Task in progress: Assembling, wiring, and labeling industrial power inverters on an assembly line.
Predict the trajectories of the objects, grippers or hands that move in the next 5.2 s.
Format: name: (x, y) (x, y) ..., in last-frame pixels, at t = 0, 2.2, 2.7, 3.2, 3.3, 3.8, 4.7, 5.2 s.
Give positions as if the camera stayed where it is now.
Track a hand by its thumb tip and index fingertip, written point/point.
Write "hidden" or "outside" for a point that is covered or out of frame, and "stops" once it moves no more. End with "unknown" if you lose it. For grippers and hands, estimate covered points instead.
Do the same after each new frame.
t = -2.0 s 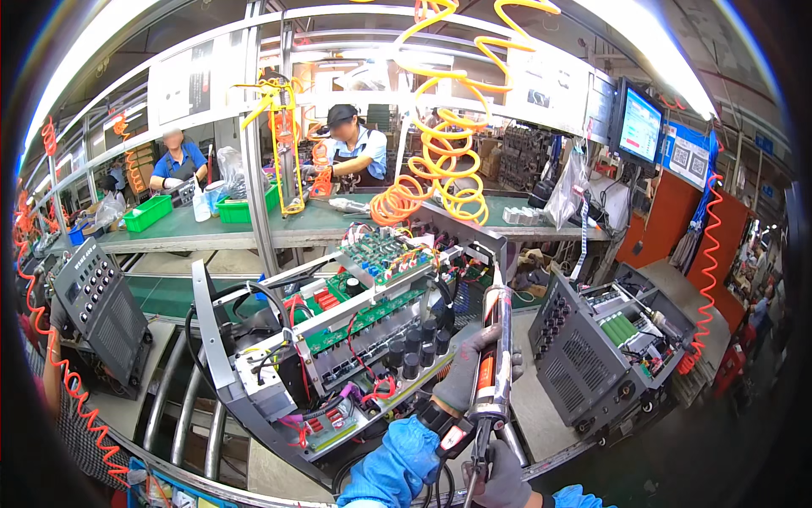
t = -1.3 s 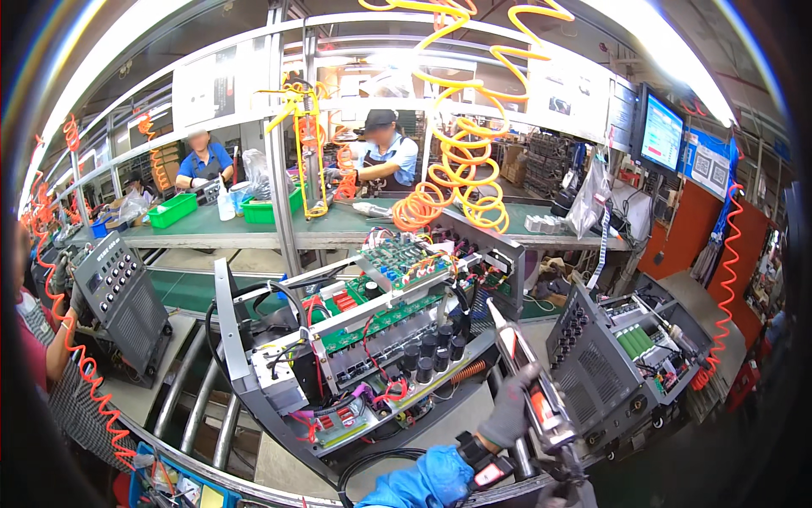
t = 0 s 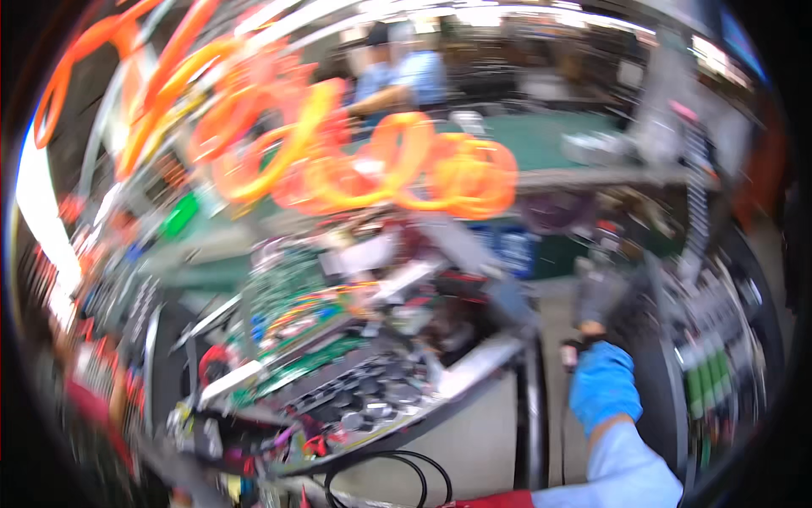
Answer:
left hand: (169, 422)/(146, 412) (205, 487)/(193, 465) outside (306, 505)/(305, 501) (305, 504)/(306, 502) outside outside outside
right hand: (592, 255)/(609, 246) (424, 485)/(423, 484) outside outside outside outside outside outside

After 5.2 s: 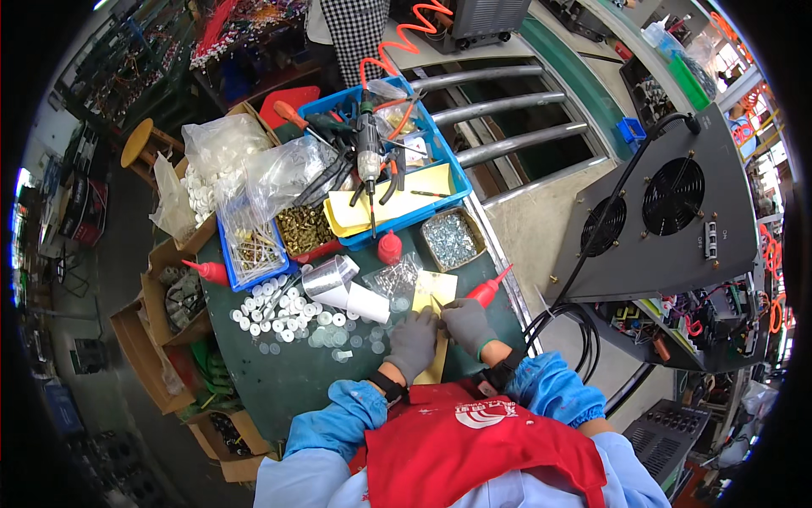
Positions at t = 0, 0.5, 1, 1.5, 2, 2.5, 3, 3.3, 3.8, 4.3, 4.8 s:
open gray inverter with power cord: (679, 260) (679, 260) (679, 260) (679, 260) (679, 260) (679, 260) (679, 260) (679, 260) (680, 268) (672, 267) (656, 252)
yellow sticker sheet: (431, 323) (439, 325) (450, 360) stops
metal tweezers: (438, 306) (622, 325) (761, 266) (746, 254) (747, 256) (726, 343) hidden hidden hidden hidden hidden
left hand: (432, 338)/(434, 321) (441, 325)/(436, 305) (762, 216)/(769, 207) (738, 219)/(733, 218) (734, 226)/(727, 235) (741, 294)/(740, 262) (430, 313)/(425, 314) (465, 314)/(458, 285) (559, 337)/(564, 305) (623, 263)/(618, 241) (612, 258)/(611, 240)
right hand: (445, 313)/(440, 314) (634, 353)/(623, 338) (765, 293)/(757, 272) (756, 275)/(743, 266) (756, 278)/(746, 265) (731, 361)/(720, 338) (497, 382)/(491, 376) (618, 355)/(637, 329) (608, 339)/(631, 311) (637, 369)/(636, 369) (661, 339)/(644, 354)

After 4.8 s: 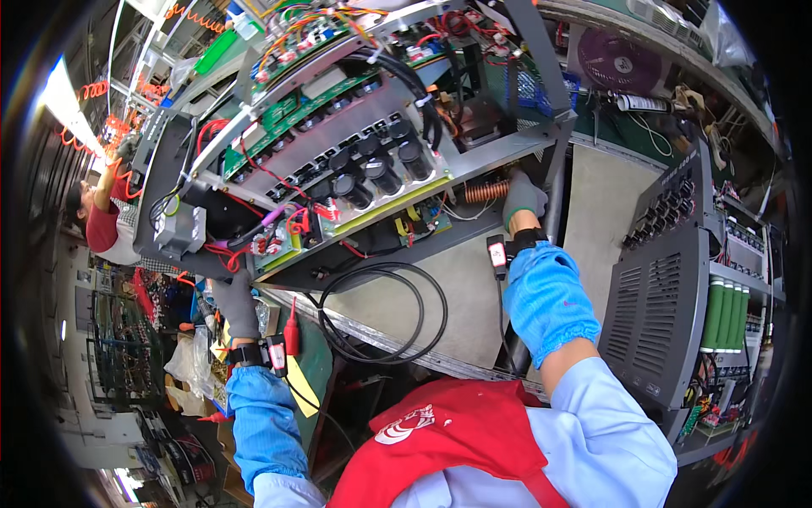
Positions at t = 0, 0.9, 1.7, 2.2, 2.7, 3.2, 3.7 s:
open gray inverter with power cord: (349, 159) (356, 147) (366, 155) (348, 168) (365, 166) stops
red glue squeeze bottle: (292, 335) (292, 335) (292, 335) (292, 335) (292, 335) (292, 332) (401, 331)
left hand: (241, 271)/(234, 263) (235, 277)/(225, 272) (232, 277)/(223, 267) (224, 265)/(224, 264) (242, 280)/(245, 271) (302, 335)/(291, 329) (347, 372)/(336, 351)
right hand: (513, 169)/(534, 197) (524, 178)/(552, 177) (527, 197)/(553, 190) (413, 305)/(419, 286) (397, 320)/(403, 301) (346, 365)/(344, 348) (403, 340)/(421, 319)

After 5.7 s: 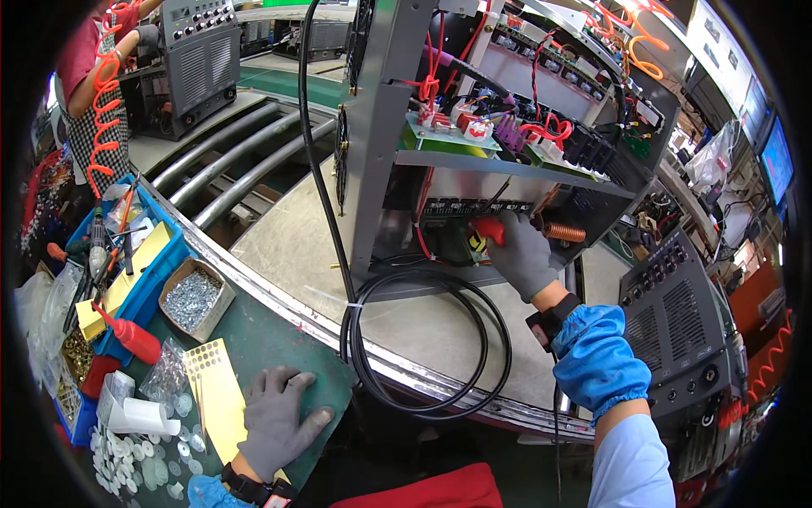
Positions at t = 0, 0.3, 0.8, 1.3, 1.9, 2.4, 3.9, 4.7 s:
open gray inverter with power cord: (495, 140) (495, 140) (495, 140) (495, 140) (495, 140) (495, 140) (497, 124) (592, 72)
red glue squeeze bottle: (488, 229) (489, 230) (548, 290) (565, 246) (587, 268) (575, 292) (618, 256) (704, 212)
left hand: (330, 415)/(310, 382) (329, 416)/(308, 381) (316, 416)/(297, 380) (308, 411)/(291, 375) (307, 415)/(276, 378) (314, 413)/(294, 376) (370, 254)/(352, 236) outside
right hand: (491, 241)/(501, 221) (491, 243)/(502, 225) (560, 290)/(551, 293) (560, 250)/(565, 244) (596, 267)/(580, 269) (584, 284)/(565, 287) (625, 275)/(617, 253) (728, 220)/(704, 212)

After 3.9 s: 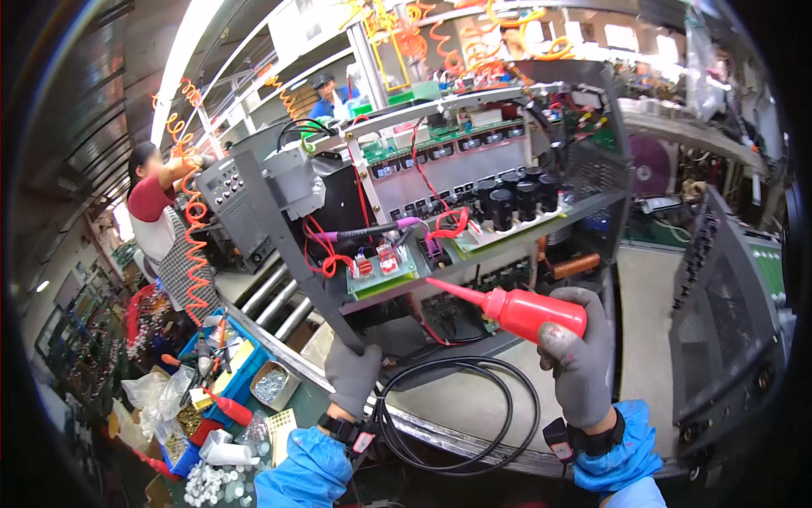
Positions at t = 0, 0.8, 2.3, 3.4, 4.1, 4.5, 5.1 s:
open gray inverter with power cord: (438, 216) (451, 144) (454, 183) (523, 285) (538, 223) (533, 269) (533, 269)
red glue squeeze bottle: (533, 314) (671, 186) (674, 89) hidden hidden (204, 376) (305, 402)
left hand: (371, 346)/(359, 336) (237, 150)/(243, 153) (278, 124)/(286, 135) (157, 310)/(170, 299) (216, 354)/(233, 332) (274, 486)/(287, 478) (191, 385)/(192, 385)
right hand: (548, 330)/(554, 302) (704, 182)/(677, 187) (691, 86)/(684, 98) unknown

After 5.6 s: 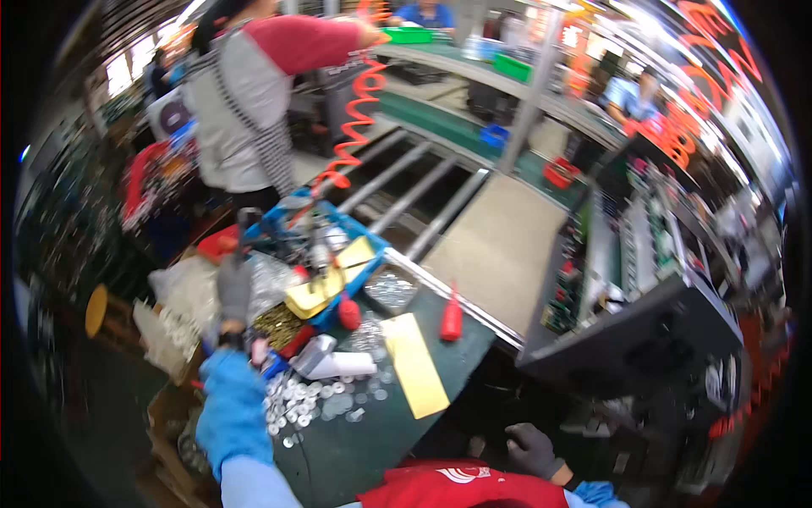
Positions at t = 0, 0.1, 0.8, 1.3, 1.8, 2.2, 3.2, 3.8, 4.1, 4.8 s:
open gray inverter with power cord: (628, 279) (628, 279) (628, 279) (618, 268) (614, 268) (619, 262) (617, 260) (613, 257) (613, 255) (603, 256)
dark metal pliers: (245, 235) (256, 217) (630, 322) (594, 315) (639, 322) (600, 329) (594, 323) (604, 320) (596, 310) hidden
left hand: (248, 263)/(245, 263) (254, 262)/(253, 264) (648, 364)/(636, 355) (606, 334)/(574, 330) (648, 347)/(638, 323) (619, 339)/(606, 325) (606, 331)/(592, 320) (617, 345)/(609, 333) (606, 325)/(592, 318) (591, 330)/(586, 308)
right hand: (510, 443)/(510, 428) (525, 453)/(524, 441) (740, 358)/(747, 326) (726, 347)/(733, 333) (717, 347)/(732, 334) (722, 347)/(735, 336) (722, 349)/(732, 336) (722, 349)/(728, 335) (718, 347)/(729, 333) (711, 356)/(724, 341)

